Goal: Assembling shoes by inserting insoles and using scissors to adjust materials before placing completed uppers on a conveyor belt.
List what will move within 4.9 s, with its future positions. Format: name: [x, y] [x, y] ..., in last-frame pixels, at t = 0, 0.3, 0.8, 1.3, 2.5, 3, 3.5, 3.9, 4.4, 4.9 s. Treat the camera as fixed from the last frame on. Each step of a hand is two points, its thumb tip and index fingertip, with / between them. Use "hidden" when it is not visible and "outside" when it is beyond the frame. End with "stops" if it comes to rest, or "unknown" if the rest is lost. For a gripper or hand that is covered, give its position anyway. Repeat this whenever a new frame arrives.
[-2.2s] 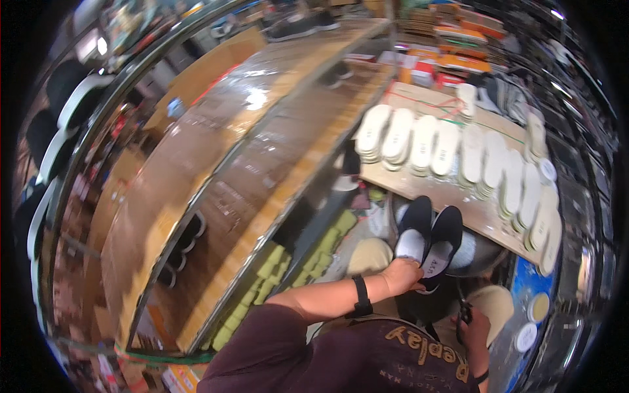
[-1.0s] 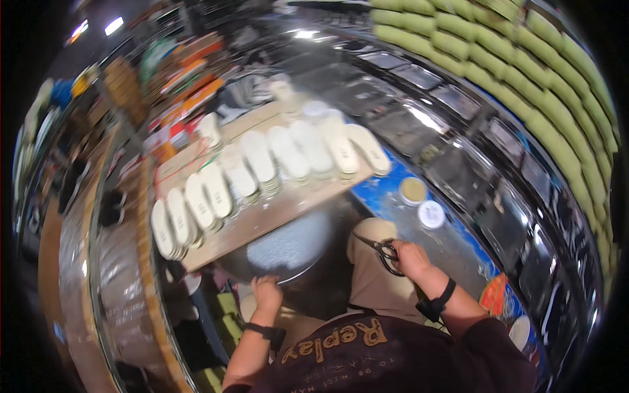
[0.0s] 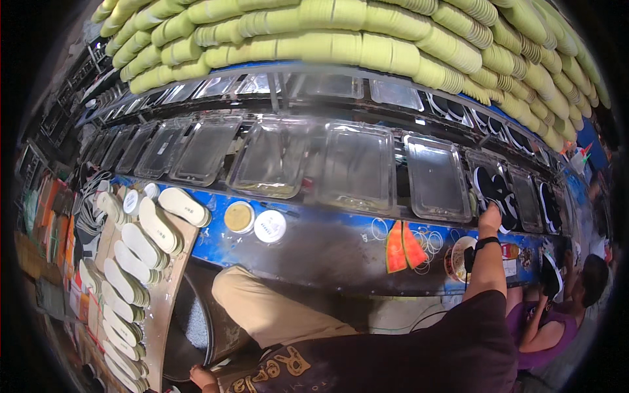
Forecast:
black-handled scissors: [483, 203] [505, 217] [402, 181] [201, 346] [157, 343] [164, 342] [172, 358] [167, 324] [201, 319] [177, 354]
pair of black slip-on shoes: [494, 195] [493, 197] [388, 181] [174, 331] [181, 351] [181, 351] [181, 351] [179, 348] [180, 349] [179, 387]
left hand: [205, 371]/[202, 368] [205, 370]/[204, 369] [212, 367]/[210, 366] [207, 362]/[202, 360] [187, 347]/[192, 346] [180, 349]/[185, 349] [180, 354]/[183, 354] [185, 347]/[192, 350] [194, 356]/[194, 352] [176, 374]/[179, 367]
right hand: [491, 208]/[491, 204] [503, 225]/[510, 216] [403, 191]/[406, 179] [203, 336]/[201, 333] [166, 344]/[156, 329] [168, 339]/[157, 328] [171, 351]/[173, 348] [176, 328]/[168, 315] [209, 330]/[207, 316] [189, 367]/[187, 347]

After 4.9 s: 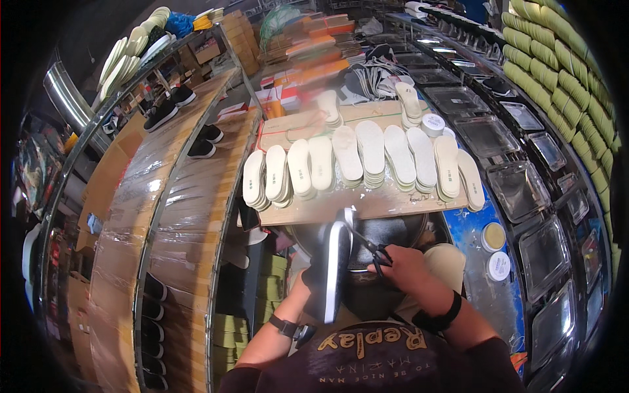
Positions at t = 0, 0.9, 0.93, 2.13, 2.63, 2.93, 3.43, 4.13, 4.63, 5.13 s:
black-handled scissors: [374, 252] [485, 303] [486, 307] hidden hidden hidden hidden hidden hidden hidden
pair of black slip-on shoes: [332, 265] [348, 241] [355, 240] [370, 234] [370, 234] [370, 234] [370, 234] [365, 225] [365, 225] [224, 132]
white insole with green underside: [398, 152] [398, 152] [398, 152] [400, 151] [314, 247] [361, 260] [355, 250] [352, 236] [354, 238] [204, 143]
white insole with green underside: [423, 155] [423, 155] [423, 155] [423, 150] [437, 221] [389, 248] [390, 245] [384, 234] [381, 239] [229, 125]
left hand: [336, 253]/[343, 252] [344, 250]/[346, 256] [348, 253]/[347, 260] [390, 158]/[391, 158] [271, 247]/[274, 252] [367, 294]/[366, 290] [362, 290]/[363, 286] [355, 254]/[356, 253] [382, 275]/[375, 262] [249, 171]/[225, 156]
right hand: [371, 269]/[389, 258] [486, 312]/[491, 303] [488, 317]/[493, 307] [423, 187]/[422, 186] [471, 220]/[470, 212] [405, 283]/[400, 270] [396, 281]/[392, 277] [385, 255]/[391, 254] [390, 267]/[388, 264] [433, 274]/[433, 270]

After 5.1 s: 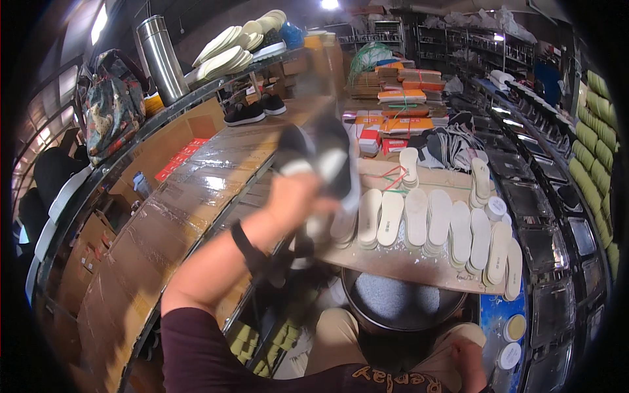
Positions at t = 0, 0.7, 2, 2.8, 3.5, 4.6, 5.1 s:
pair of black slip-on shoes: [316, 162] [238, 132] stops
left hand: [334, 211]/[315, 188] [374, 303]/[376, 296] [359, 321]/[364, 312] [366, 326]/[370, 318] [485, 228]/[467, 293] [516, 352]/outside [510, 345]/outside
right hand: [454, 348]/[454, 345] [468, 349]/[468, 347] unknown

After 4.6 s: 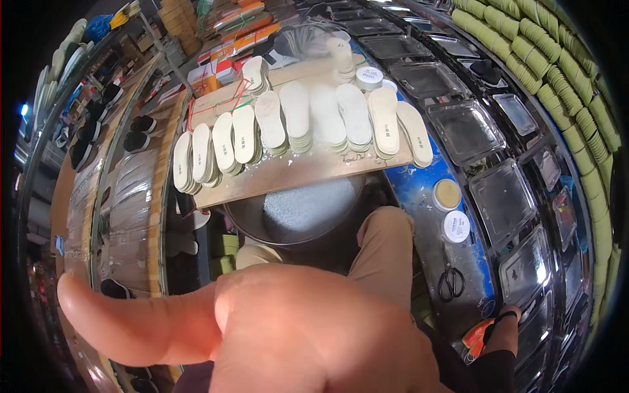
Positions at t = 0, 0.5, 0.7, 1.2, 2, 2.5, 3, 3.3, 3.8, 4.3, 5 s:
left hand: [87, 340]/outside [95, 318]/outside [187, 211]/[292, 348] [257, 167]/[284, 227] [280, 190]/[292, 224] [285, 228]/[280, 231] [283, 228]/[278, 230] [284, 251]/[287, 248] [283, 326]/[275, 309] [282, 322]/[274, 304] [276, 275]/[276, 261]
right hand: [505, 311]/[506, 310] [506, 306]/[507, 308] [506, 303]/[507, 306] [502, 306]/[504, 304] [502, 293]/[501, 293] [446, 282]/[460, 271] [446, 289]/[451, 282] [456, 287]/[458, 277] [472, 276]/[472, 266] [471, 272]/[473, 265] [458, 289]/[464, 278]

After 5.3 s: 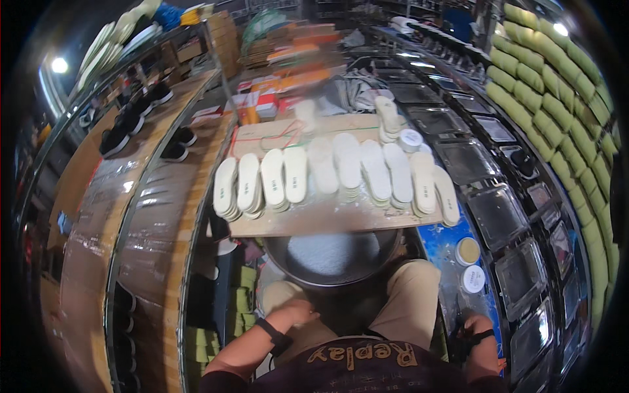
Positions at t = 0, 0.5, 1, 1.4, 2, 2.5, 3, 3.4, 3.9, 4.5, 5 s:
black-handled scissors: [461, 324] [453, 328] [451, 328] [443, 322] [513, 373] outside outside [526, 330] [334, 283] [378, 273] [348, 271]
pair of black slip-on shoes: hidden hidden hidden hidden hidden hidden outside [543, 305] [348, 251] [338, 256] [310, 281]
left hand: [318, 311]/[314, 303] [327, 271]/[317, 274] [324, 273]/[312, 274] [314, 270]/[307, 268] [303, 260]/[295, 260] [300, 259]/[288, 259] [303, 268]/[294, 271] [317, 274]/[309, 277] [325, 283]/[325, 277] [330, 263]/[324, 268] [304, 293]/[307, 290]
right hand: [460, 330]/[461, 327] [453, 337]/[454, 334] [452, 336]/[453, 335] [446, 338]/[450, 334] [513, 380]/[519, 377] unknown

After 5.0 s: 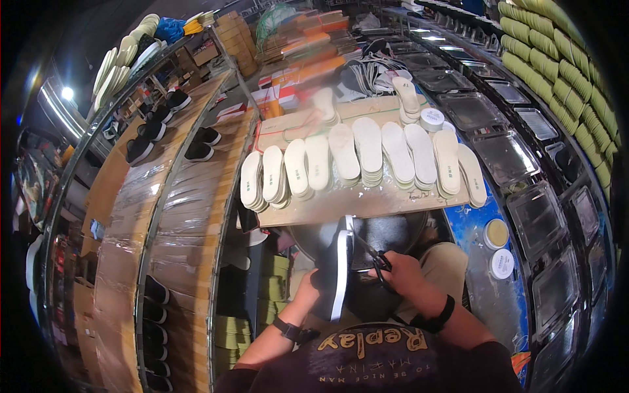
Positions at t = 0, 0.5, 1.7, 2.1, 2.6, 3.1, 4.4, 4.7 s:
black-handled scissors: [374, 256] [384, 258] hidden hidden hidden hidden [490, 309] [490, 309]
pair of black slip-on shoes: [334, 267] [337, 273] [352, 244] [352, 244] [352, 244] [352, 244] [350, 237] [352, 235]
white insole with printed logo: [251, 178] [251, 178] [251, 178] [251, 178] [250, 175] [315, 243] [338, 272] [344, 272]
white insole with printed logo: [272, 172] [272, 172] [272, 172] [272, 172] [273, 168] [363, 236] [366, 273] [365, 271]
left hand: [330, 279]/[332, 276] [326, 278]/[334, 278] [325, 241]/[323, 239] [257, 199]/[253, 188] [251, 197]/[251, 190] [315, 288]/[318, 271] [338, 253]/[338, 254] [342, 248]/[340, 249]
right hand: [371, 275]/[387, 265] [377, 272]/[395, 267] [434, 247]/[436, 241] [275, 201]/[280, 199] [278, 190]/[281, 191] [402, 269]/[398, 257] [364, 251]/[367, 252] [363, 246]/[364, 248]

